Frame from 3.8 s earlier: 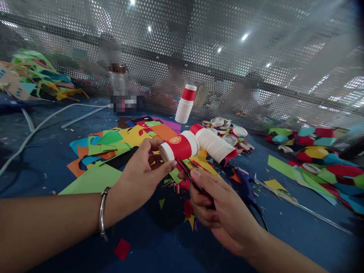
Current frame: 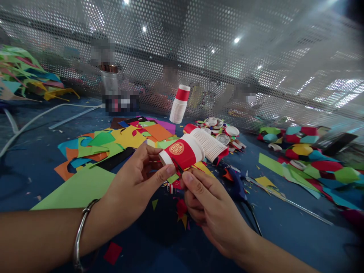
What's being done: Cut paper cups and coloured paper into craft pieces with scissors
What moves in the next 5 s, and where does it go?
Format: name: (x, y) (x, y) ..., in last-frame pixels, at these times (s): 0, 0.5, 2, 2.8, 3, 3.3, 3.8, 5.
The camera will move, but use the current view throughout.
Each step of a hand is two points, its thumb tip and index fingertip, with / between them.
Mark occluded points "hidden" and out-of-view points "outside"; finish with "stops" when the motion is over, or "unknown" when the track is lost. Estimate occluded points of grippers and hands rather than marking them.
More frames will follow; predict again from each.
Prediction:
left hand: (177, 165)/(168, 156) (177, 164)/(168, 156) (178, 173)/(173, 160) (174, 156)/(171, 153) (176, 160)/(172, 151) (177, 163)/(173, 155) (179, 166)/(174, 157) (184, 172)/(179, 149)
right hand: (183, 171)/(189, 189) (183, 172)/(189, 191) (185, 174)/(190, 193) (186, 172)/(193, 193) (185, 175)/(193, 196) (186, 176)/(189, 196) (185, 173)/(191, 196) (186, 174)/(193, 196)

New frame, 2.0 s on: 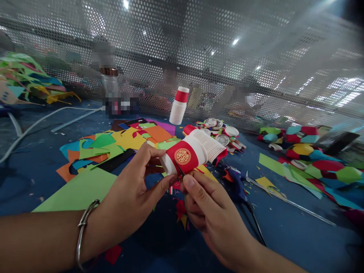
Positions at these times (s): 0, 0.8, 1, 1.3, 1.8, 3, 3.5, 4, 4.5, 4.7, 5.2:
left hand: (177, 174)/(172, 161) (172, 157)/(170, 154) (175, 161)/(171, 152) (176, 164)/(172, 156) (177, 166)/(173, 158) (182, 172)/(178, 150) (177, 162)/(174, 157) (182, 177)/(178, 162) (177, 162)/(174, 159) (179, 166)/(174, 157) (181, 177)/(172, 163)

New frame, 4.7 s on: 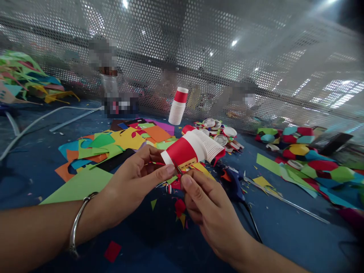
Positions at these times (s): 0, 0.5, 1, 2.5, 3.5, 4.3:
left hand: (178, 165)/(173, 156) (180, 176)/(171, 162) (177, 168)/(165, 155) (177, 170)/(167, 154) (177, 163)/(168, 152) (179, 168)/(167, 155)

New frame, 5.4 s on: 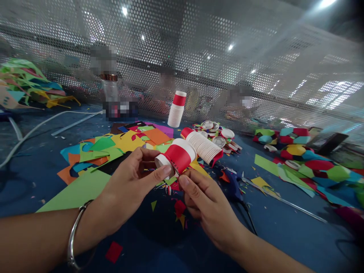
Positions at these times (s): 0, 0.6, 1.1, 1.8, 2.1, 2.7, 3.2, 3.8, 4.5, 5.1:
red and white paper cup: (177, 157) (177, 155) (178, 159) (180, 159) (180, 159) (181, 160) (177, 159) (172, 152) (185, 164) (184, 165)
left hand: (173, 163)/(163, 155) (175, 167)/(162, 159) (176, 170)/(163, 160) (177, 173)/(170, 162) (178, 173)/(169, 160) (176, 172)/(167, 158) (175, 165)/(167, 156) (172, 165)/(162, 150) (175, 168)/(167, 160) (173, 168)/(159, 156)

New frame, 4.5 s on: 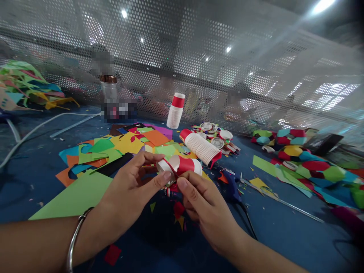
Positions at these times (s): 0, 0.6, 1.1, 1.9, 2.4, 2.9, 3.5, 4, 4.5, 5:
red and white paper cup: (184, 166) (183, 167) (180, 167) (179, 167) (174, 170) (174, 168) (178, 163) (179, 163) (179, 126) (185, 133)
small scissors: (175, 176) (173, 175) (173, 175) (173, 175) (191, 161) (189, 166) (195, 164) stops
round white paper cup base: hidden hidden hidden (163, 171) (142, 153) (153, 164) (149, 176) stops
left hand: (174, 170)/(166, 161) (172, 170)/(158, 158) (172, 170)/(158, 158) (171, 175)/(158, 161) (143, 146)/(147, 148) (155, 153)/(159, 151) (161, 152)/(159, 167) (177, 155)/(168, 163) (181, 121)/(178, 118) (188, 129)/(186, 127)

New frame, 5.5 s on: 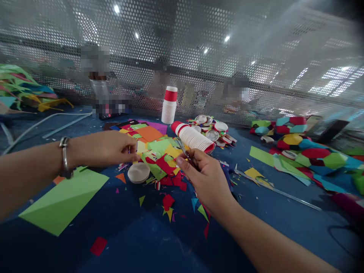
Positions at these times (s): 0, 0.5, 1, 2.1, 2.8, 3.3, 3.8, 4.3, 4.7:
small scissors: (187, 155) (179, 158) (178, 158) (160, 167) (159, 170) (160, 168) (159, 168) (160, 169) (171, 171)
round white paper cup base: (139, 172) (149, 167) (161, 174) (149, 157) (149, 160) (150, 159) (150, 159) (150, 158) (151, 185)
left hand: (143, 158)/(129, 159) (140, 163)/(132, 166) (160, 176)/(164, 161) (153, 169)/(157, 147) (152, 171)/(159, 150) (153, 171)/(158, 150) (152, 171)/(159, 149) (151, 162)/(157, 158) (155, 184)/(156, 189)
right hand: (177, 158)/(179, 163) (168, 160)/(173, 168) (168, 164)/(171, 167) (160, 171)/(162, 179) (158, 174)/(163, 186) (163, 167)/(171, 180) (162, 168)/(171, 182) (163, 167)/(174, 181) (156, 179)/(167, 179)

